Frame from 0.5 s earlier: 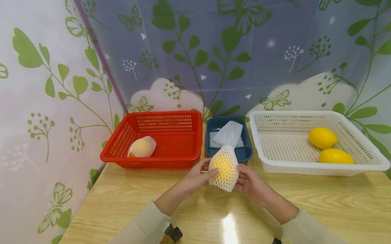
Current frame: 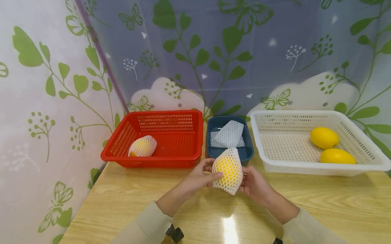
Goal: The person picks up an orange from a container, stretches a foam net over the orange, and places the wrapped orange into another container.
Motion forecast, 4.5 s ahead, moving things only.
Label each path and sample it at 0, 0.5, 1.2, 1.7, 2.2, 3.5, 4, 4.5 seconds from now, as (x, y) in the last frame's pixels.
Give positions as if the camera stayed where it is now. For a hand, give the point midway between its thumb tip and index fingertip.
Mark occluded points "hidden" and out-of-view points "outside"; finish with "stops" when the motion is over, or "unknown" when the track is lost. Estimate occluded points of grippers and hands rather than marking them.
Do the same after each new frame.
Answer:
orange wrapped in white foam net: (228, 171) (226, 177) (225, 176) (207, 146) (162, 113) (165, 139) (166, 143) (167, 143)
left hand: (219, 165) (220, 168) (220, 168) (202, 139) (162, 107) (165, 137) (166, 142) (168, 142)
right hand: (234, 166) (232, 167) (230, 164) (230, 150) (205, 149) (193, 147) unknown

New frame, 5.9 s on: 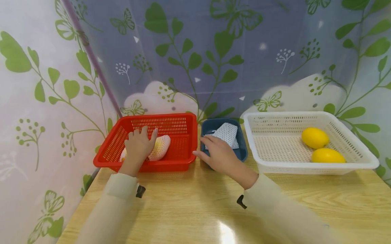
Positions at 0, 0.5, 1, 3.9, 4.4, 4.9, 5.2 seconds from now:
yellow-colored orange: (329, 157) (329, 157) (329, 157) hidden (307, 144) (285, 142) (269, 145)
left hand: (155, 128) (180, 125) (213, 133) unknown
right hand: (197, 145) (225, 146) (263, 138) unknown

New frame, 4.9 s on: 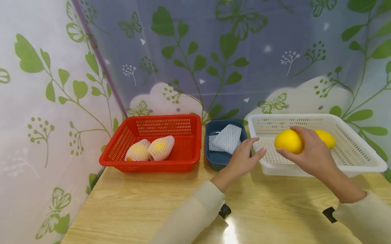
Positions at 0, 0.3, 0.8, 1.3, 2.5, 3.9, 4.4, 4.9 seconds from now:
yellow-colored orange: (290, 143) (273, 146) (248, 161) (238, 161) (229, 171) (228, 195) stops
left hand: (259, 143) (251, 135) (242, 150) (233, 153) (225, 165) unknown
right hand: (281, 139) (264, 145) (243, 163) (239, 156) (229, 166) (227, 189) (229, 177) (229, 148)

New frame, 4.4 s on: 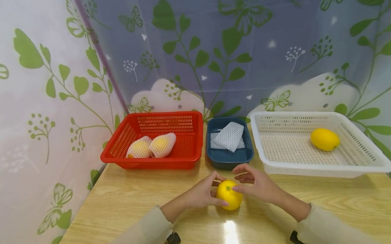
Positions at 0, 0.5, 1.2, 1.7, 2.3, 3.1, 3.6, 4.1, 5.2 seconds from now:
white foam net sleeve: (230, 136) (230, 136) (229, 135) (228, 136) (228, 135) (225, 128) (224, 145) (222, 150) (231, 168)
left hand: (225, 187) (228, 186) (229, 188) (228, 190) (228, 190) (223, 178) (203, 149) (201, 141) (216, 157)
right hand: (231, 176) (231, 146) (230, 140) (229, 142) (230, 141) (232, 131) (236, 145) (237, 152) (226, 151)

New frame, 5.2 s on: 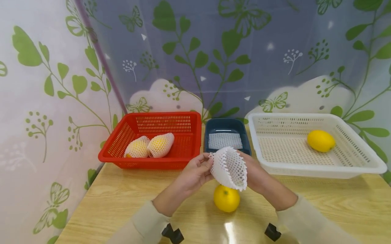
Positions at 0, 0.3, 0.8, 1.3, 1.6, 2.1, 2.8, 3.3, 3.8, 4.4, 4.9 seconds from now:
yellow-colored orange: (227, 197) (227, 197) (227, 197) (227, 197) (227, 197) (227, 197) (227, 197) (228, 198) (226, 194) (227, 181) (227, 180)
white foam net sleeve: (229, 168) (215, 167) (219, 167) (226, 175) (227, 180) (229, 184) (229, 189) (230, 190) (226, 189) (229, 175) (229, 173)
left hand: (214, 157) (216, 158) (211, 159) (208, 168) (209, 176) (212, 181) (212, 182) (213, 182) (215, 181) (217, 171) (217, 169)
right hand: (225, 152) (224, 155) (229, 163) (235, 174) (238, 181) (240, 185) (239, 187) (236, 187) (234, 180) (234, 170) (234, 166)

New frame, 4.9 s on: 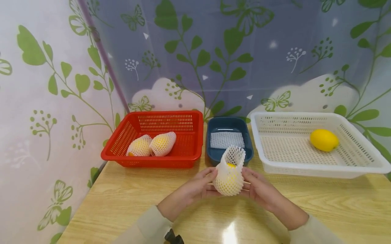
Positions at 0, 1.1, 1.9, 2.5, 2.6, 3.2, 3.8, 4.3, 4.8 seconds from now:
yellow-colored orange: (229, 179) (230, 175) (229, 176) (230, 174) (229, 174) (225, 174) (232, 174) (230, 172) (223, 173)

